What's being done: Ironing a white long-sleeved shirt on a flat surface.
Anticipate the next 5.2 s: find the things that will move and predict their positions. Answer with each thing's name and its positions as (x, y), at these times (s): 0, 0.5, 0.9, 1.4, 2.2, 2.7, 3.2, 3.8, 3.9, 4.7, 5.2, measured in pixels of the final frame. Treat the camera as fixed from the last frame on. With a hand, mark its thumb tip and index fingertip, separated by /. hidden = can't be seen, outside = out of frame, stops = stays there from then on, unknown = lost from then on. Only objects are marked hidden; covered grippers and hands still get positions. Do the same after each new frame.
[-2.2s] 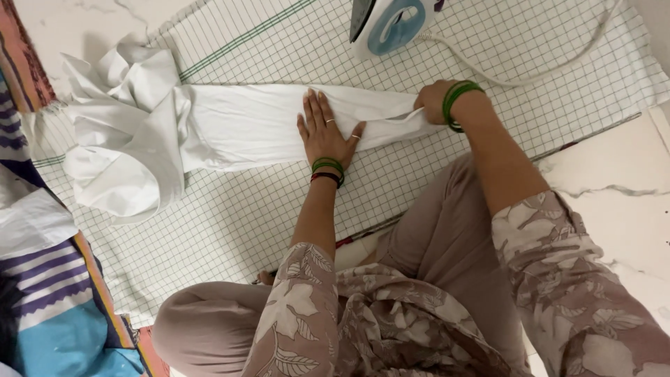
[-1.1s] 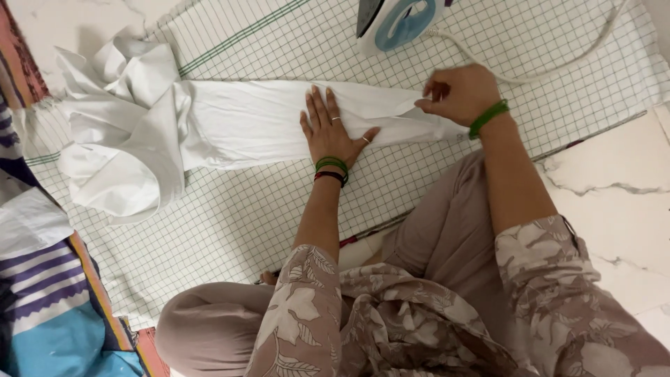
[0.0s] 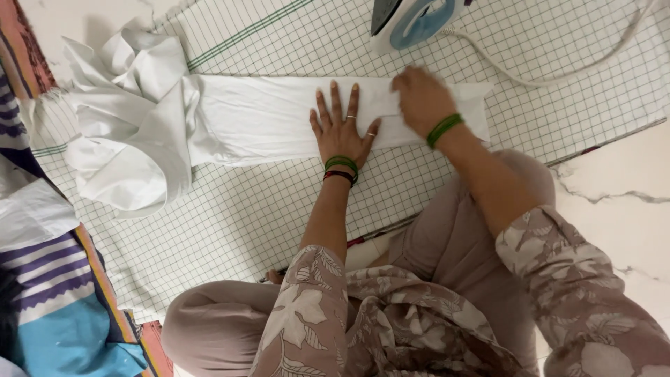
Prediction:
left hand: (381, 122)/(354, 87) (341, 111)/(312, 85) (400, 137)/(396, 100) (404, 139)/(387, 93) (403, 139)/(384, 96) (405, 140)/(382, 104) (408, 139)/(392, 94) (366, 135)/(359, 102) (362, 135)/(356, 105) (260, 97)/(214, 87) (262, 138)/(237, 116)
right hand: (405, 100)/(399, 89) (418, 105)/(416, 70) (429, 104)/(442, 89) (405, 102)/(405, 99) (398, 98)/(401, 86) (390, 104)/(396, 90) (405, 97)/(405, 90) (380, 116)/(372, 87) (358, 126)/(358, 93) (358, 131)/(370, 91) (434, 45)/(469, 16)

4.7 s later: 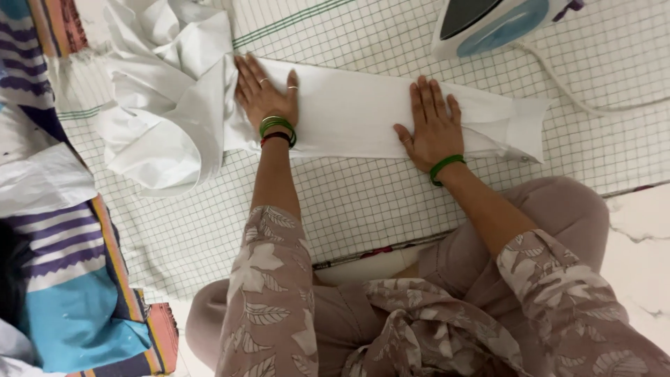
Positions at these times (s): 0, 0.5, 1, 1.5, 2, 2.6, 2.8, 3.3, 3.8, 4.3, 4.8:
blue and white steam iron: (494, 24) (494, 24) (441, 31) (349, 132) (337, 132) (301, 139) (311, 138) (300, 135) (363, 126) (309, 80) (302, 73)
white long-sleeved shirt: (247, 103) (249, 98) (246, 104) (260, 95) (250, 101) (253, 99) (251, 100) (259, 94) (234, 107) stops
left hand: (295, 73)/(247, 54) (291, 117)/(267, 90) (251, 127)/(247, 114) (271, 133)/(252, 143) (271, 132)/(271, 134) (261, 141)/(254, 139) (260, 141)/(256, 137) (267, 136)/(263, 137) (280, 141)/(281, 123) (228, 105)/(214, 77) (237, 93)/(228, 72)
right hand: (397, 124)/(417, 84) (492, 44)/(539, 18) (440, 31)/(455, 0) (342, 134)/(348, 107) (329, 136)/(335, 109) (300, 144)/(301, 122) (309, 145)/(310, 121) (299, 140)/(301, 113) (355, 130)/(363, 105) (304, 78)/(311, 56) (295, 65)/(306, 40)

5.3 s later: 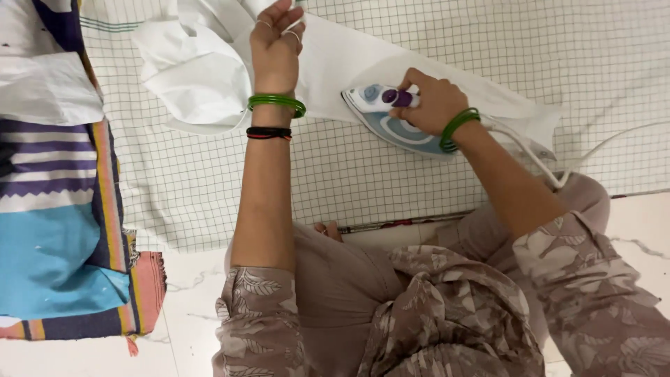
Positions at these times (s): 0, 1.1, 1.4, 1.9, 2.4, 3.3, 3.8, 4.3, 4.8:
blue and white steam iron: (405, 117) (322, 58) (321, 45) (337, 111) (331, 85) (364, 20) (394, 93) (362, 24) (392, 67)
left hand: (293, 34)/(289, 3) (264, 17)/outside (263, 18)/outside (269, 22)/outside (276, 27)/outside (286, 27)/outside (289, 25)/outside (300, 31)/(294, 3) (328, 36)/(332, 7)
right hand: (390, 114)/(405, 93) (309, 24)/(340, 7) (315, 8)/(328, 13) (326, 96)/(349, 65) (318, 70)/(343, 47) (352, 0)/outside (384, 91)/(402, 61) (348, 25)/outside (407, 78)/(389, 60)

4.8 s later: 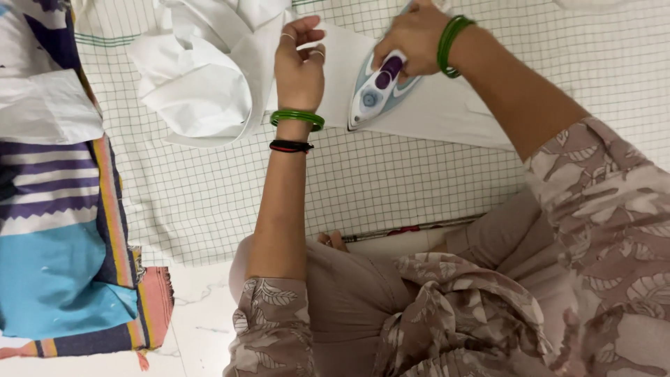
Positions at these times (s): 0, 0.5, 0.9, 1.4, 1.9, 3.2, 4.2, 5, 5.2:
blue and white steam iron: (385, 73) (390, 54) (392, 63) (395, 61) (395, 66) (493, 88) (499, 80) (449, 63) (418, 54)
white long-sleeved shirt: (283, 71) (283, 71) (283, 71) (282, 66) (275, 67) (267, 65) stops
left hand: (316, 50)/(317, 21) (369, 86)/(390, 64) (386, 75)/(402, 58) (383, 77)/(385, 40) (392, 85)/(378, 46) (499, 105)/(489, 68) (505, 90)/(512, 46) (449, 75)/(447, 38) (415, 66)/(411, 30)
right hand: (401, 84)/(382, 67) (457, 60)/(437, 57) (534, 99)/(540, 87) (516, 115)/(528, 107) (517, 116)/(518, 114) (524, 121)/(527, 112) stops

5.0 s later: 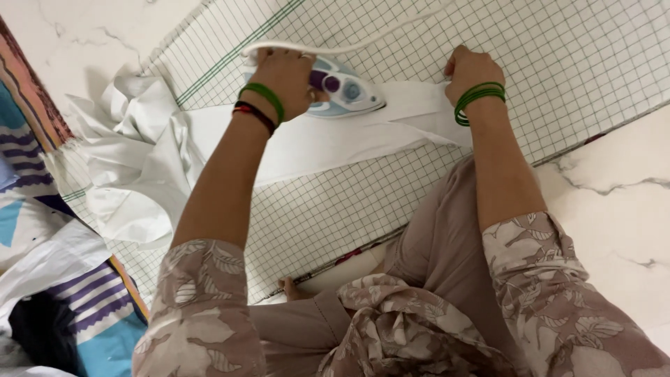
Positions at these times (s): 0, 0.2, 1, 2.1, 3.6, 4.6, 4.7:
blue and white steam iron: (319, 88) (291, 94) (296, 103) (300, 105) (289, 124) stops
white long-sleeved shirt: (209, 150) (208, 149) (208, 149) (208, 154) (199, 141) (192, 146) (193, 147)
left hand: (321, 100)/(307, 68) (290, 107)/(275, 78) (301, 111)/(278, 86) (304, 129)/(296, 88) (300, 130)/(271, 115) stops
right hand: (458, 85)/(453, 74) (460, 85)/(453, 74) (458, 84)/(452, 75) (455, 84)/(451, 76) (430, 102)/(444, 84) (420, 110)/(426, 115) (423, 117)/(428, 118)

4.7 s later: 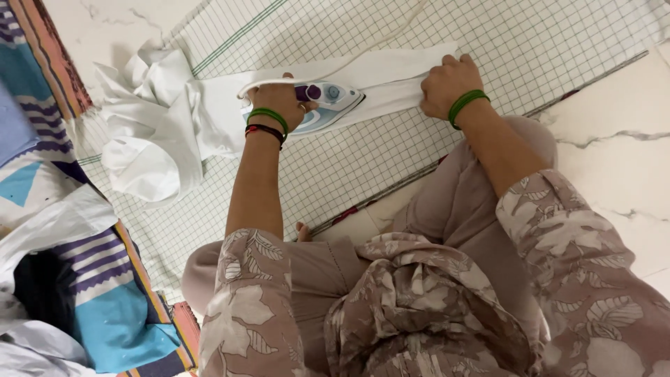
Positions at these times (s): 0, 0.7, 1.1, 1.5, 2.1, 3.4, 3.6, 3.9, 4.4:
blue and white steam iron: (306, 104) (294, 96) (317, 107) (339, 107) (382, 117) (387, 125) (387, 121) (371, 134) (343, 113)
left hand: (317, 106)/(290, 92) (305, 107)/(278, 88) (324, 113)/(299, 98) (352, 113)/(325, 99) (410, 114)/(383, 111) (413, 121)/(388, 123) (415, 116)/(390, 117) (395, 130)/(368, 126) (357, 125)/(329, 100)
right hand: (432, 98)/(436, 100) (430, 107)/(390, 97) (433, 95)/(405, 83) (434, 97)/(441, 83) (446, 96)/(456, 87) (450, 93)/(467, 86) (448, 94)/(464, 86) (449, 95)/(462, 86) (448, 100)/(463, 91)

